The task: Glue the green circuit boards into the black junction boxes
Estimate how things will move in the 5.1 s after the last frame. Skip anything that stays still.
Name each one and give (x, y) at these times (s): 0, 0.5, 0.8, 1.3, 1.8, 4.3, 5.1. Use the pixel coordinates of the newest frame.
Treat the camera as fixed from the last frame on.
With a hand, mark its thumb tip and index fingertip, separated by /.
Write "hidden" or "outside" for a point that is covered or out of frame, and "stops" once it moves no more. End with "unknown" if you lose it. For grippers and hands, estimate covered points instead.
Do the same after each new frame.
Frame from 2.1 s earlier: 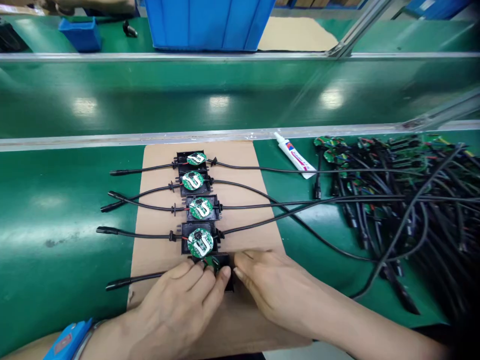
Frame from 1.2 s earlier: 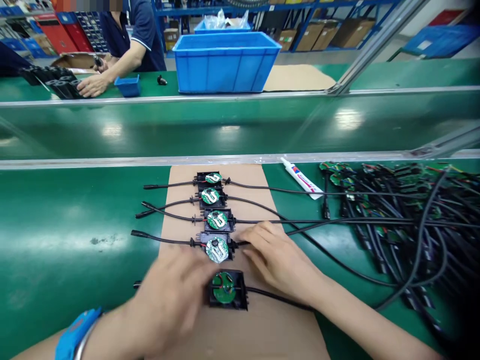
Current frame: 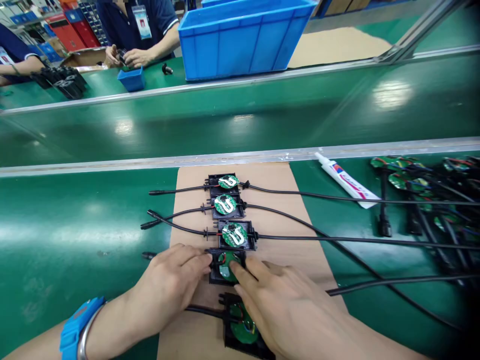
green circuit board with cables and black junction box: (228, 265) (226, 264) (227, 263) (228, 262) (232, 263) (233, 286) (233, 286)
left hand: (203, 264)/(214, 259) (187, 266)/(198, 266) (197, 287)/(214, 262) (197, 292)/(216, 265) (225, 290)/(237, 276) (209, 278)/(241, 269) (204, 232)/(209, 230)
right hand: (249, 290)/(234, 273) (244, 285)/(234, 279) (245, 284)/(235, 278) (236, 284)/(225, 269) (266, 282)/(262, 285) (258, 278)/(257, 273) (282, 251)/(272, 252)

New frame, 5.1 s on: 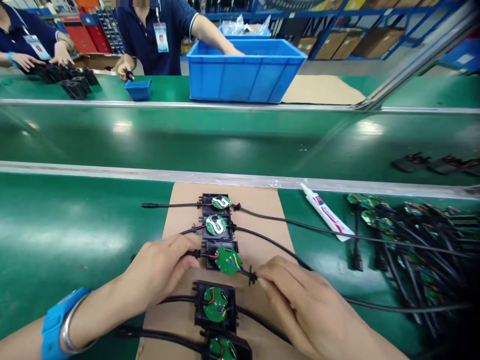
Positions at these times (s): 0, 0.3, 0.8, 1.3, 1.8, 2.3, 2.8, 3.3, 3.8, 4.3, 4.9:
green circuit board with cables and black junction box: (227, 260) (221, 255) (220, 254) (220, 255) (221, 257) (225, 256) (226, 252) (227, 256) (219, 271) stops
left hand: (193, 254)/(198, 251) (205, 249)/(206, 249) (202, 253)/(208, 257) (193, 252)/(200, 247) (198, 265)/(217, 249) (212, 272)/(220, 270) (214, 277)/(229, 266) (210, 281)/(235, 264) (188, 225)/(191, 226) (200, 224)/(201, 223) (192, 219)/(200, 219)
right hand: (265, 280)/(255, 280) (248, 264)/(246, 274) (236, 268)/(221, 253) (236, 270)/(222, 255) (242, 279)/(226, 260) (248, 264)/(251, 276) (249, 267)/(242, 273) (250, 261)/(250, 275) (257, 237)/(246, 234) (243, 243)/(236, 245) (227, 240)/(219, 233)

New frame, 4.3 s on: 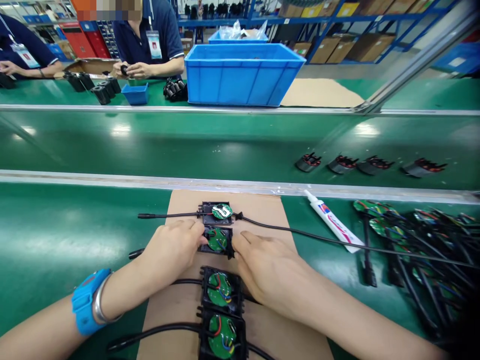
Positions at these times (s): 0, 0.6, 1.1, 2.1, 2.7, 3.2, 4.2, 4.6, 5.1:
left hand: (200, 237)/(200, 235) (191, 231)/(199, 231) (189, 239)/(201, 233) (200, 254)/(223, 246) (202, 259)/(220, 251) (202, 259)/(226, 245) (197, 213)/(201, 211) (196, 209)/(201, 208) (195, 209)/(197, 209)
right hand: (245, 258)/(239, 260) (228, 255)/(219, 246) (230, 256)/(217, 245) (243, 247)/(247, 260) (239, 248)/(237, 258) (239, 240)/(233, 248) (230, 213)/(236, 222) (226, 222)/(224, 225) (228, 225)/(223, 225)

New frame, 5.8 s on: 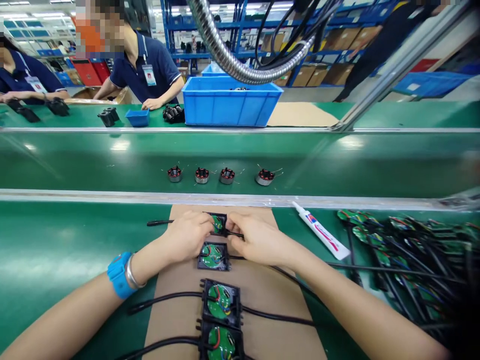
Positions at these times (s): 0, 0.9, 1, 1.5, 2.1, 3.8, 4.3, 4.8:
green circuit board with cables and black junction box: outside outside outside outside (228, 344) hidden hidden hidden
green circuit board with cables and black junction box: (221, 343) (221, 343) (221, 343) (221, 343) (229, 336) hidden hidden hidden
green circuit board with cables and black junction box: (220, 301) (220, 301) (220, 301) (220, 301) (217, 286) hidden hidden hidden
green circuit board with cables and black junction box: (217, 223) (220, 224) (218, 227) (218, 227) (212, 237) (195, 156) hidden hidden
left hand: (208, 233)/(211, 232) (207, 238)/(219, 232) (207, 236)/(221, 225) (208, 240)/(220, 227) (145, 320)/(171, 304) (180, 151)/(179, 140) unknown
right hand: (235, 237)/(228, 230) (234, 228)/(229, 229) (232, 228)/(227, 224) (231, 229)/(228, 226) outside/(267, 302) unknown

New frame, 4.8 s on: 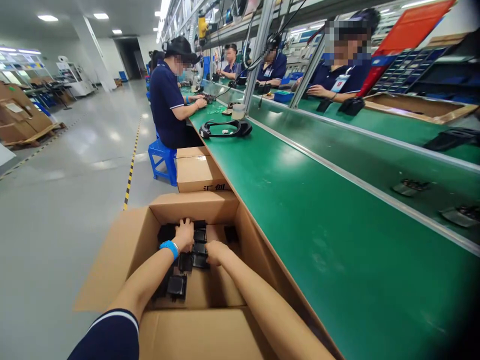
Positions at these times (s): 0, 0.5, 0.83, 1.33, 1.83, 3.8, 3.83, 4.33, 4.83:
row of three black junction boxes: (199, 250) (201, 251) (222, 253) hidden hidden hidden hidden hidden hidden
pair of black junction boxes: (198, 230) (198, 226) (235, 257) outside hidden hidden hidden hidden hidden
left hand: (193, 238)/(193, 228) (199, 234)/(201, 222) (200, 233)/(199, 228) unknown
right hand: (205, 260)/(206, 252) (206, 259)/(205, 252) (229, 259)/(226, 252) unknown

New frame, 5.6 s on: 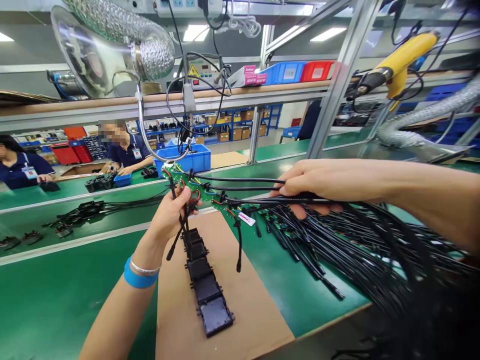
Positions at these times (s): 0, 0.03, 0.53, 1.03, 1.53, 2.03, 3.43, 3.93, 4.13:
strip of green circuit boards with black cables: (199, 190) (199, 190) (190, 179) (188, 183) (203, 189) (189, 203) (208, 278) stops
left hand: (194, 187)/(187, 193) (194, 186)/(187, 192) (205, 186)/(194, 187) (221, 189)/(207, 180) (207, 222)/(217, 206) (199, 237)/(227, 232) (176, 237)/(175, 243) (184, 262)/(185, 260) (184, 261)/(186, 263)

